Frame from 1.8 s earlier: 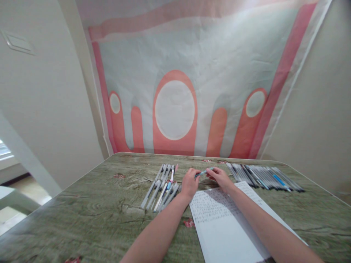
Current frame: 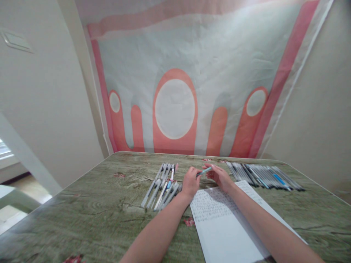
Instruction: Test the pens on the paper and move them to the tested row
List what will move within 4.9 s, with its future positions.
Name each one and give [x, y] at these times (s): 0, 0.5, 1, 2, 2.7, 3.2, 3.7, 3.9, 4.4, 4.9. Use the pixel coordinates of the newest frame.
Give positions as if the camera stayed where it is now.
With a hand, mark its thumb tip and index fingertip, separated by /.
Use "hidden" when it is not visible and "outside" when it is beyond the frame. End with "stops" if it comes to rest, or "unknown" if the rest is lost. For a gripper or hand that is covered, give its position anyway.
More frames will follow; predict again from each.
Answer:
light blue pen: [205, 172] [206, 172] [215, 170] [212, 168] [223, 166] [246, 181] [262, 198] stops
left hand: [200, 176]/[203, 173] [203, 177]/[204, 172] [209, 177]/[210, 172] [206, 175]/[208, 171] [216, 205]/[214, 179] [213, 203]/[211, 180] [213, 201]/[214, 187] stops
right hand: [213, 166]/[207, 165] [213, 165]/[208, 167] [224, 161]/[220, 166] [224, 160]/[219, 163] [220, 163]/[219, 159] [231, 183]/[232, 185] [248, 200]/[250, 205] stops

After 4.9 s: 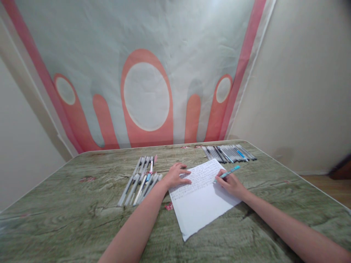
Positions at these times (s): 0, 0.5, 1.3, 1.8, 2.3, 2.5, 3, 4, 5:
light blue pen: [227, 173] [227, 173] [228, 173] [228, 173] [227, 173] [230, 171] [200, 160] [189, 166] [198, 152]
right hand: [218, 178]/[220, 181] [218, 178]/[220, 181] [218, 178]/[221, 181] [219, 177]/[220, 180] [218, 177]/[220, 180] [220, 175]/[222, 178] [194, 160]/[192, 161] [191, 161]/[187, 154] [202, 156]/[203, 153]

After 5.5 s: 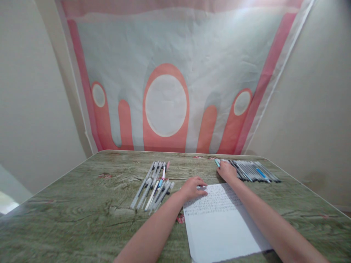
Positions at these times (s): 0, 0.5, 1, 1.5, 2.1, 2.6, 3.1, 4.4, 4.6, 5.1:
clear pen with black end: [167, 194] [167, 194] [167, 194] [171, 189] [174, 185] [176, 183] [175, 180] [150, 168] [151, 169] [155, 168]
left hand: [208, 195]/[208, 187] [208, 195]/[208, 192] [175, 183]/[175, 182] [167, 195]/[166, 192] [172, 189]/[171, 187] [173, 188]/[172, 186] [173, 189]/[172, 186] [150, 165]/[152, 167] [150, 166]/[151, 168] [155, 165]/[156, 168]
right hand: [221, 167]/[222, 166] [198, 165]/[197, 168] [195, 171]/[194, 171] [182, 184]/[175, 183] [180, 187]/[177, 187] [185, 184]/[181, 183] [184, 184]/[181, 182] [188, 172]/[184, 172] stops

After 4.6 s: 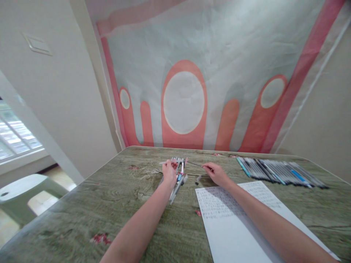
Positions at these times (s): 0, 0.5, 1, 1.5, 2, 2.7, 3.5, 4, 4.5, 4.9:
clear pen with black end: [171, 163] [174, 162] [184, 161] [183, 162] [185, 163] [190, 166] stops
small black pen end plug: [196, 183] [196, 183] [196, 183] [197, 183] [196, 177] [200, 167] [200, 168] [201, 168] hidden hidden
left hand: [169, 160]/[170, 161] [174, 159]/[175, 162] [181, 161]/[183, 162] [180, 162]/[181, 163] [181, 162]/[182, 163] [184, 163]/[186, 163] [185, 163]/[187, 162] [185, 163]/[187, 162] [187, 163]/[189, 164] [186, 163]/[188, 161]
right hand: [206, 168]/[202, 168] [207, 166]/[203, 166] [205, 167]/[202, 164] [198, 185]/[197, 184] [198, 180]/[197, 179] [202, 170]/[200, 169] [202, 170]/[199, 169] [201, 170]/[201, 170] [202, 169]/[202, 173] [202, 170]/[202, 175]

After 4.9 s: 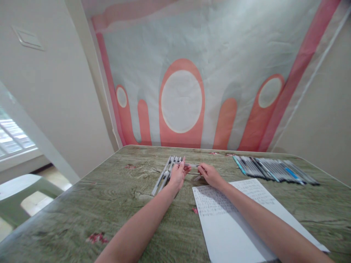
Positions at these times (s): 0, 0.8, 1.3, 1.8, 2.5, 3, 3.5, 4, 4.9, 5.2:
clear pen with black end: [189, 165] [190, 166] [190, 166] [191, 164] [192, 164] [224, 154] [283, 202] stops
small black pen end plug: hidden hidden hidden [200, 165] hidden hidden [310, 204] [306, 200] [302, 201] [302, 201]
left hand: [183, 162]/[185, 160] [184, 163]/[186, 161] [185, 163]/[187, 160] [185, 162]/[187, 160] [187, 163]/[188, 158] [230, 222]/[226, 197] [226, 220]/[227, 203] [223, 221]/[226, 203] [225, 216]/[228, 203] [224, 216]/[228, 203]
right hand: [199, 169]/[199, 173] [201, 166]/[201, 173] [201, 166]/[200, 172] [202, 164]/[202, 169] [200, 164]/[197, 166] [221, 152]/[216, 157] [265, 199]/[266, 202] [266, 198]/[269, 205] stops

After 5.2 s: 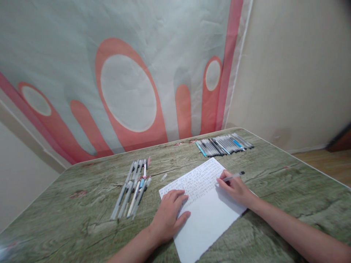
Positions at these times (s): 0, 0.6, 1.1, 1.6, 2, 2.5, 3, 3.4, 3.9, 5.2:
clear pen with black end: [230, 178] [233, 176] [218, 174] [180, 169] [180, 169] [180, 170] [175, 177] [172, 189] [173, 180] [175, 179]
clear pen cap: [164, 177] [164, 177] [164, 177] [164, 177] [164, 177] [164, 177] [163, 174] [164, 175] [169, 166] [169, 166]
small black pen end plug: [242, 172] [246, 169] [229, 168] [189, 167] [191, 167] [190, 167] [186, 186] [181, 200] [180, 193] [186, 189]
left hand: [188, 214]/[191, 198] [188, 215]/[190, 199] [189, 221]/[189, 202] [183, 217]/[184, 202] [155, 186]/[157, 185] [157, 184]/[157, 185] [159, 174]/[161, 176] [157, 174]/[161, 177] [163, 177]/[166, 179] [163, 177]/[165, 178]
right hand: [220, 180]/[223, 184] [220, 179]/[223, 182] [208, 177]/[209, 180] [174, 166]/[175, 168] [175, 168]/[176, 170] [175, 168]/[176, 170] [170, 178]/[168, 173] [166, 190]/[160, 186] [168, 180]/[164, 178] [171, 179]/[164, 171]

